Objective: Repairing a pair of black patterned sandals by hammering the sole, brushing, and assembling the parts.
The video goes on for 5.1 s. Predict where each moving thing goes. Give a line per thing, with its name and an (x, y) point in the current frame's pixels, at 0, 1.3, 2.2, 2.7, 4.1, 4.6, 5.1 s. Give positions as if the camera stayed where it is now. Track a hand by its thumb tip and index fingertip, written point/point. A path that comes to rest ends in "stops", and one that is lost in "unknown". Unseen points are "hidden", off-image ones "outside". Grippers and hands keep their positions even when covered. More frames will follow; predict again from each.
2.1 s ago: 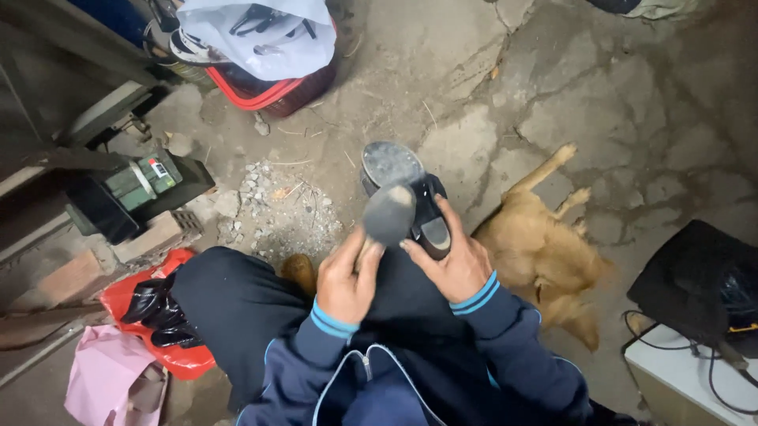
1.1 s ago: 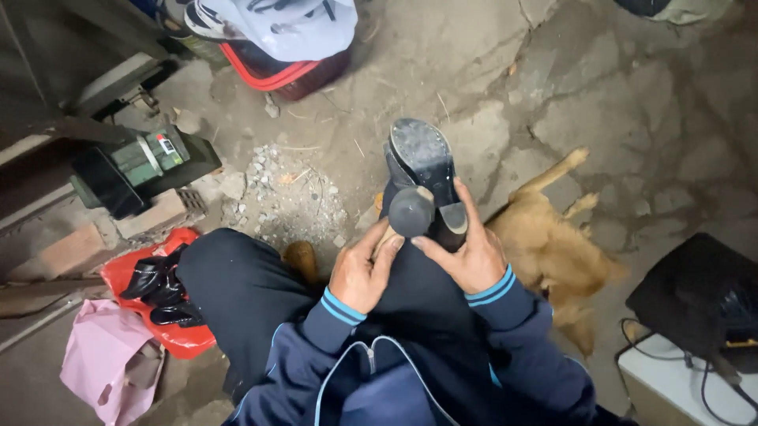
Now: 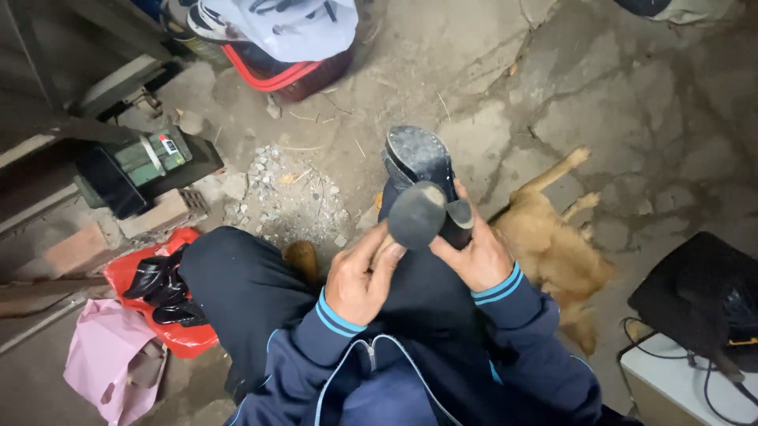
black patterned heeled sandal: (429, 175) (445, 224) (431, 199) (436, 190) (422, 174) (430, 203) (448, 213)
hammer with wooden handle: (412, 221) (368, 187) (270, 270) (278, 275) hidden hidden hidden
yellow shoe brush: hidden hidden (227, 306) (229, 297) (421, 206) (409, 189) (411, 195)
left hand: (399, 245)/(398, 218) (370, 217)/(371, 211) (269, 286)/(268, 281) (245, 308)/(238, 311) (397, 239)/(404, 211) (372, 217)/(377, 194) (383, 228)/(382, 213)
right hand: (424, 240)/(458, 183) (447, 276)/(472, 218) (432, 238)/(450, 201) (435, 230)/(455, 200) (430, 231)/(456, 186) (430, 233)/(453, 185) (445, 258)/(467, 210)

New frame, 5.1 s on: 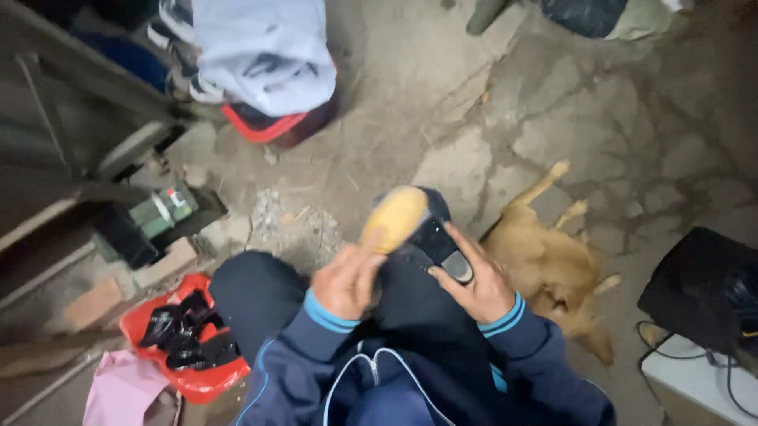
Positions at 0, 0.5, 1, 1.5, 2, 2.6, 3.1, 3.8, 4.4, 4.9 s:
black patterned heeled sandal: (429, 237) (428, 239) (415, 210) (420, 233) (435, 235) (416, 204) (404, 209) (416, 218) (411, 222) (420, 226)
yellow shoe brush: (392, 224) (364, 222) (418, 249) (410, 239) (380, 214) (427, 264) (400, 250) (424, 262) (430, 295) (395, 263)
left hand: (372, 256)/(370, 243) (360, 258)/(359, 236) (401, 285)/(404, 256) (393, 270)/(397, 249) (370, 251)/(364, 224) (413, 301)/(418, 270) (396, 292)/(396, 262) (404, 296)/(414, 268) (402, 315)/(410, 297) (368, 291)/(374, 267)
right hand: (432, 278)/(445, 231) (438, 270)/(450, 234) (471, 234)/(439, 226) (468, 240)/(445, 238) (475, 235)/(440, 229) (477, 217)/(430, 218) (450, 235)/(414, 235) (424, 294)/(453, 232) (426, 289)/(443, 231) (433, 290)/(446, 227)

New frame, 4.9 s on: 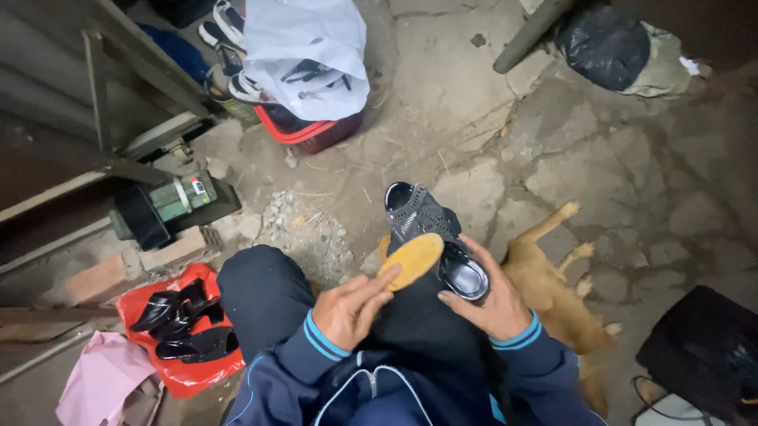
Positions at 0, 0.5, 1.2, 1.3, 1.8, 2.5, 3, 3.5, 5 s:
black patterned heeled sandal: (436, 233) (442, 236) (434, 238) (442, 237) (434, 238) (425, 238) (431, 237) (433, 239) (425, 269)
yellow shoe brush: (409, 264) (413, 254) (380, 211) (417, 239) (401, 226) (369, 187) (383, 224) (387, 211) (375, 217)
left hand: (377, 290)/(386, 268) (384, 284)/(396, 257) (373, 251)/(377, 223) (378, 265)/(390, 242) (380, 257)/(379, 241) (369, 228)/(368, 209) (369, 258)/(371, 235) (372, 248)/(371, 223) (386, 251)/(356, 210)
right hand: (441, 297)/(460, 237) (442, 297)/(465, 235) (446, 270)/(458, 232) (449, 267)/(459, 232) (449, 249)/(454, 232) (456, 242)/(455, 243) (466, 238)/(457, 243) (458, 242)/(456, 221) (446, 280)/(449, 291)

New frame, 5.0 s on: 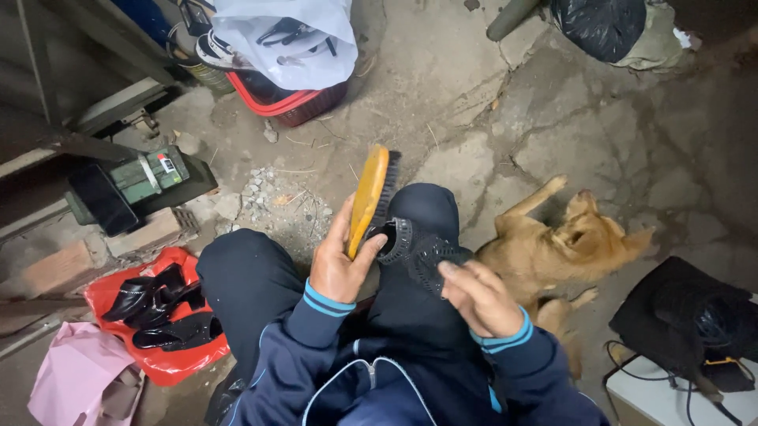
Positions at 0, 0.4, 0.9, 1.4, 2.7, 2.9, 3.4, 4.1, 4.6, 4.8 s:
black patterned heeled sandal: (424, 253) (442, 211) (446, 209) (427, 255) (435, 239) (441, 243) (427, 232) (427, 196) (444, 186) (456, 189)
yellow shoe brush: (371, 199) (407, 214) (397, 209) (362, 232) (407, 255) (389, 230) (381, 199) (430, 219) (436, 236) (438, 239)
left hand: (383, 235)/(349, 191) (389, 246)/(388, 211) (395, 257)/(392, 229) (356, 274)/(357, 242) (377, 287)/(384, 248) (375, 265)/(371, 247) (370, 240)/(374, 225) (405, 242)/(403, 217) (412, 259)/(411, 238) (420, 264)/(418, 245)
right hand: (446, 265)/(448, 276) (504, 183)/(436, 191) (526, 180)/(442, 180) (370, 312)/(381, 250) (384, 285)/(405, 284) (384, 279)/(396, 229) (478, 215)/(428, 210) (530, 190)/(472, 194) (533, 182)/(470, 181) (532, 177)/(467, 171)

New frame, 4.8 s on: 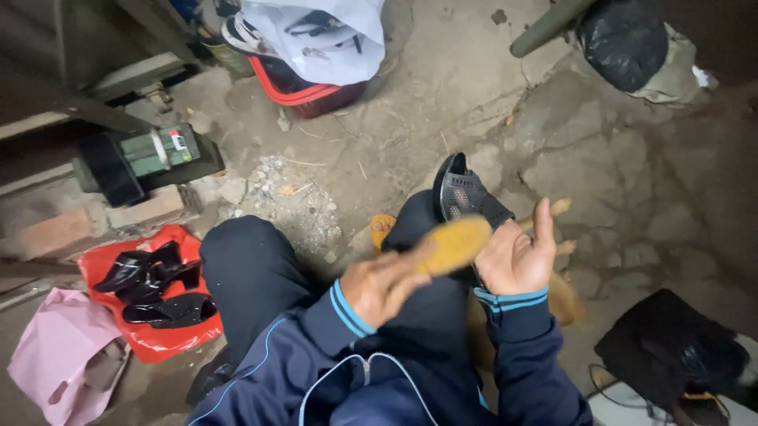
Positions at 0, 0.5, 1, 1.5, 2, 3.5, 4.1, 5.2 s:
black patterned heeled sandal: (469, 201) (463, 204) (447, 197) (447, 209) (442, 212) (433, 238) (421, 293) (440, 244)
yellow shoe brush: (445, 248) (458, 260) (448, 221) (405, 169) (413, 159) (380, 186) (408, 204) (409, 290)
left hand: (426, 271)/(425, 251) (433, 281)/(430, 264) (424, 250)/(423, 226) (392, 211)/(394, 185) (399, 199)/(400, 174) (396, 229)/(358, 164) (409, 264)/(387, 193) (411, 308)/(410, 268)
right hand: (546, 198)/(482, 184) (548, 199)/(479, 183) (536, 203)/(472, 194) (508, 204)/(459, 181) (493, 195)/(443, 176) (492, 234)/(430, 219) (503, 255)/(477, 223) (492, 234)/(448, 201)

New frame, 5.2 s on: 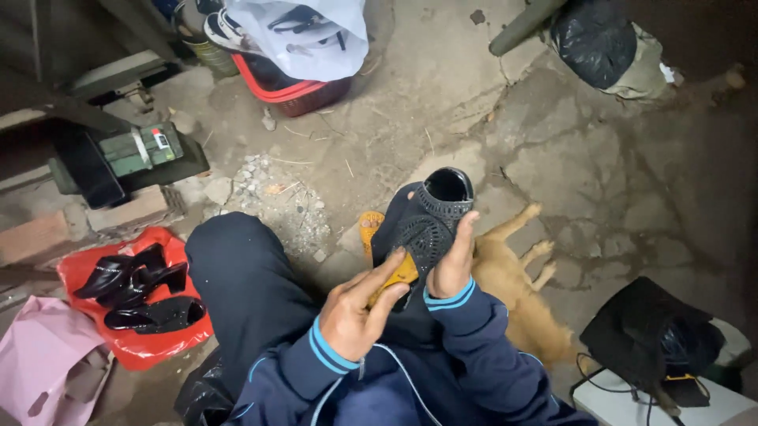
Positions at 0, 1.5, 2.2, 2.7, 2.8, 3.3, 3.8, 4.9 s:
black patterned heeled sandal: (426, 227) (446, 205) (473, 189) (445, 203) (481, 190) (458, 200) (484, 191) (488, 187)
yellow shoe brush: (398, 272) (417, 242) (420, 239) (415, 247) (436, 252) (422, 250) (434, 243) (346, 226)
left hand: (400, 289)/(398, 251) (401, 273)/(405, 238) (389, 280)/(390, 243) (402, 279)/(402, 243) (404, 291)/(405, 253) (407, 284)/(408, 247) (409, 282)/(411, 247) (326, 277)/(326, 230)
right hand: (476, 215)/(433, 186) (506, 187)/(467, 159) (520, 190)/(516, 164) (511, 182)/(471, 158) (534, 180)/(502, 148) (527, 184)/(487, 153) (545, 185)/(504, 158) (550, 174)/(512, 168)

